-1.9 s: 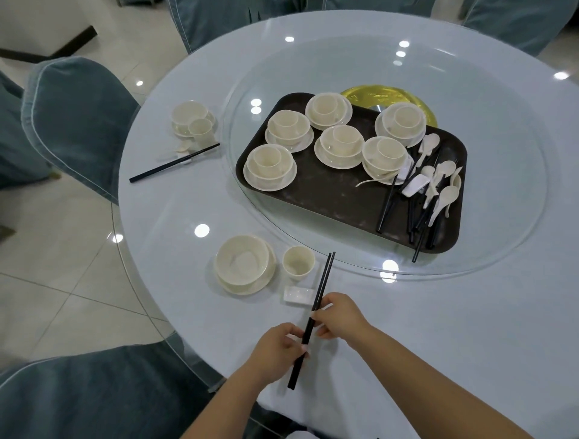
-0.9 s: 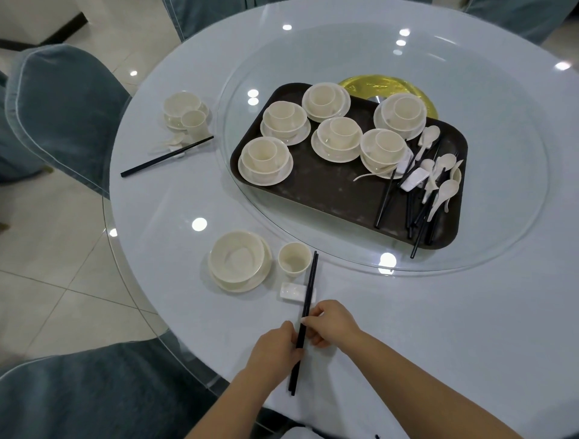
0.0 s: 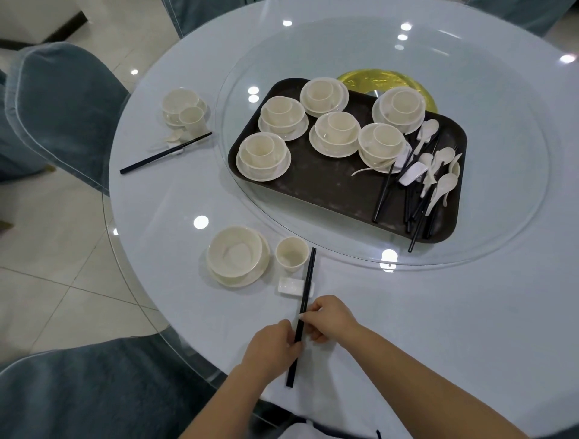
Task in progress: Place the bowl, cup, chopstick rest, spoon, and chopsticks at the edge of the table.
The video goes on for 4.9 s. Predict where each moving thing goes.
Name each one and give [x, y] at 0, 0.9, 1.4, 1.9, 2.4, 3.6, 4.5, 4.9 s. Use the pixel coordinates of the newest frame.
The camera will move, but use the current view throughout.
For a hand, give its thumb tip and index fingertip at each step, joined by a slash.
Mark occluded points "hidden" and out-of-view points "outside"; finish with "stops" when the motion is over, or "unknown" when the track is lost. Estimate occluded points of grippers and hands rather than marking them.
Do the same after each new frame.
pair of black chopsticks: [302, 317] [342, 239] [342, 239] [342, 239] [342, 239] [342, 239] [300, 317] [300, 318]
white soup spoon: [443, 188] [443, 188] [443, 188] [443, 186] [442, 185] [298, 295] [287, 292] [287, 292]
left hand: [301, 337]/[290, 338] [396, 239]/[392, 243] [403, 230]/[399, 224] [399, 230]/[393, 222] [397, 232]/[393, 222] [299, 328]/[298, 332] [280, 313]/[284, 321] [279, 314]/[283, 322]
right hand: [302, 315]/[306, 320] [444, 220]/[445, 224] [431, 201]/[433, 206] [438, 196]/[441, 202] [440, 197]/[435, 205] [299, 309]/[302, 318] [308, 258]/[315, 252] [304, 256]/[306, 244]

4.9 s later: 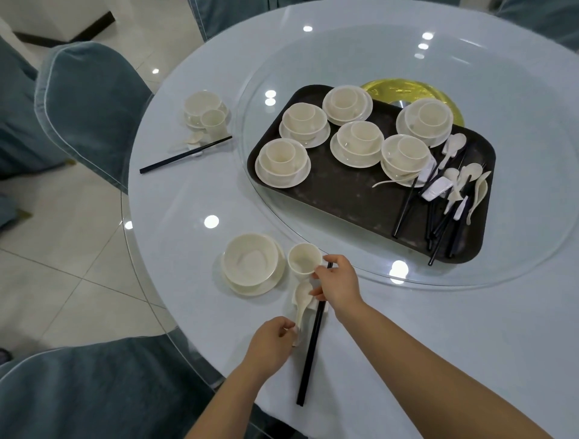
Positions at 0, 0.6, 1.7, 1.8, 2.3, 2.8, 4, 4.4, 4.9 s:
dark brown serving tray: [374, 174] [374, 174] [374, 174] [374, 174] [374, 174] [398, 178] [432, 182] [448, 176] [448, 176]
left hand: [292, 327]/[296, 336] [294, 321]/[297, 331] [305, 272]/[306, 279] [315, 270]/[315, 277] [349, 253]/[343, 235] [372, 248]/[361, 225] [469, 287]/[446, 255] [515, 349]/[487, 312] outside
right hand: [321, 268]/[324, 256] [338, 266]/[338, 265] [374, 268]/[387, 238] [376, 272]/[388, 239] [393, 275]/[401, 242] [441, 278]/[448, 244] [495, 285]/[505, 260] [510, 318]/[512, 293] outside

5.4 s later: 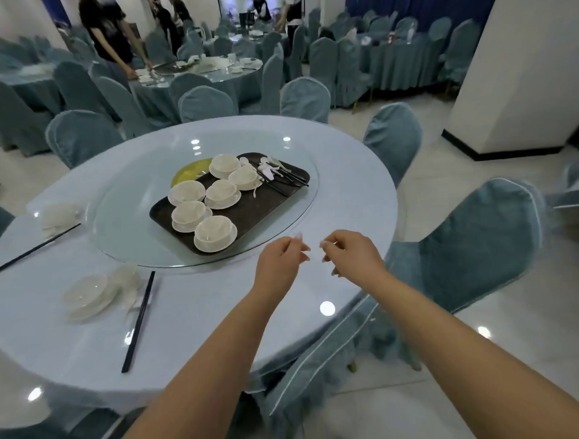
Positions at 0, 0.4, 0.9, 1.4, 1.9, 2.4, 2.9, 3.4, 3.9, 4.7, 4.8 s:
white bowl with saucer: [215, 234] [215, 234] [215, 234] [215, 234] [215, 234] [215, 234] [215, 234] [217, 235] [235, 235] [271, 274] [270, 274]
small white cup: [214, 227] [214, 227] [214, 227] [214, 227] [214, 227] [214, 227] [214, 227] [212, 229] [229, 230] [265, 272] [264, 272]
left hand: [298, 235]/[310, 252] [397, 209]/[406, 225] [384, 189]/[392, 201] [342, 176]/[351, 185] [305, 189]/[314, 196] [261, 227]/[270, 230] [222, 238]/[213, 243] [215, 238]/[205, 239] [231, 242]/[217, 241] [268, 288]/[254, 287] [265, 288]/[253, 287]
right hand: [323, 239]/[321, 248] [409, 217]/[406, 223] [399, 197]/[399, 202] [360, 177]/[358, 183] [322, 184]/[323, 188] [287, 207]/[287, 212] [245, 214]/[240, 216] [233, 222]/[228, 223] [251, 224]/[245, 222] [286, 261]/[283, 260] [283, 261]/[281, 262]

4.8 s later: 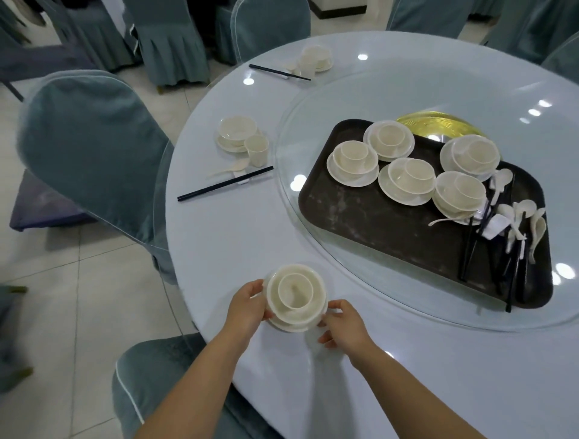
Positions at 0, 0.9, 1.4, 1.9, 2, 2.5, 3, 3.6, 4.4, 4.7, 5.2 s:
small white cup: [296, 291] [298, 287] [363, 303] stops
white chopstick rest: [496, 226] [496, 226] [496, 226] [496, 226] [496, 226] [496, 226] [496, 226] [480, 224] [394, 286] [367, 324] [360, 354]
left hand: [269, 300]/[270, 283] [284, 299]/[290, 281] [352, 312]/[355, 296] [348, 320]/[349, 298] [337, 310]/[338, 288] [364, 261]/[365, 253] [405, 253]/[399, 242] [392, 253]/[388, 243] [366, 277]/[370, 268] [346, 314]/[343, 315] [338, 354]/[342, 345]
right hand: [323, 312]/[323, 309] [316, 299]/[304, 281] [383, 318]/[374, 296] [399, 315]/[391, 295] [428, 304]/[424, 284] [457, 302]/[464, 280] [493, 251]/[489, 247] [476, 233]/[480, 237] [411, 281]/[410, 293] [386, 314]/[382, 326] [374, 356]/[378, 363]

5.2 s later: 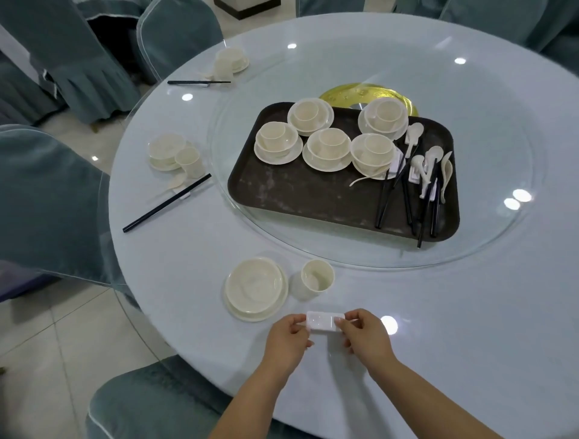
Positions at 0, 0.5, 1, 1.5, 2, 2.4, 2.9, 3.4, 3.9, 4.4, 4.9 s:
small white cup: [317, 277] [317, 277] [317, 276] [306, 271] stops
white soup spoon: [420, 167] [420, 167] [420, 167] [420, 167] [420, 167] [420, 164] [420, 168] [344, 233] [318, 304] [313, 323] [309, 321]
left hand: [304, 328]/[307, 318] [299, 330]/[307, 310] [301, 326]/[299, 306] [295, 298]/[294, 289] [334, 223]/[338, 227] [372, 210]/[376, 215] [368, 224]/[372, 229] [351, 241]/[361, 247] [325, 316]/[329, 325] [313, 335]/[321, 350] [305, 332]/[315, 346]
right hand: [338, 319]/[342, 324] [332, 312]/[336, 311] [321, 288]/[325, 269] [329, 277]/[330, 258] [423, 203]/[422, 201] [427, 176]/[436, 183] [425, 177]/[430, 190] [358, 251]/[374, 260] [328, 309]/[337, 318] [318, 330]/[313, 341] [318, 333]/[313, 343]

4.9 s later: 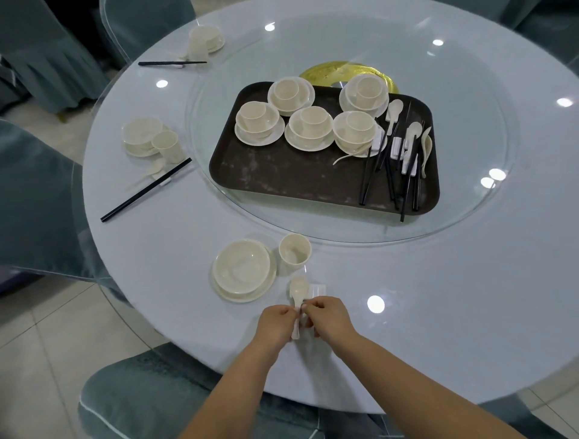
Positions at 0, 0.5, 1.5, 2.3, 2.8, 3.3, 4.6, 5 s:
white soup spoon: [298, 298] [298, 295] [298, 292] [300, 292] [300, 293] [301, 293] [316, 277] [316, 277]
left hand: [295, 309]/[304, 321] [294, 310]/[301, 321] [292, 305]/[296, 320] [295, 304]/[303, 318] [296, 306]/[305, 316] [296, 304]/[302, 316] [348, 194]/[351, 205] [350, 200]/[354, 208]
right hand: [308, 309]/[303, 319] [311, 306]/[305, 314] [309, 313]/[301, 311] [308, 313]/[299, 314] [309, 313]/[302, 316] [317, 314]/[308, 318] [402, 183]/[405, 194] [404, 189]/[412, 198]

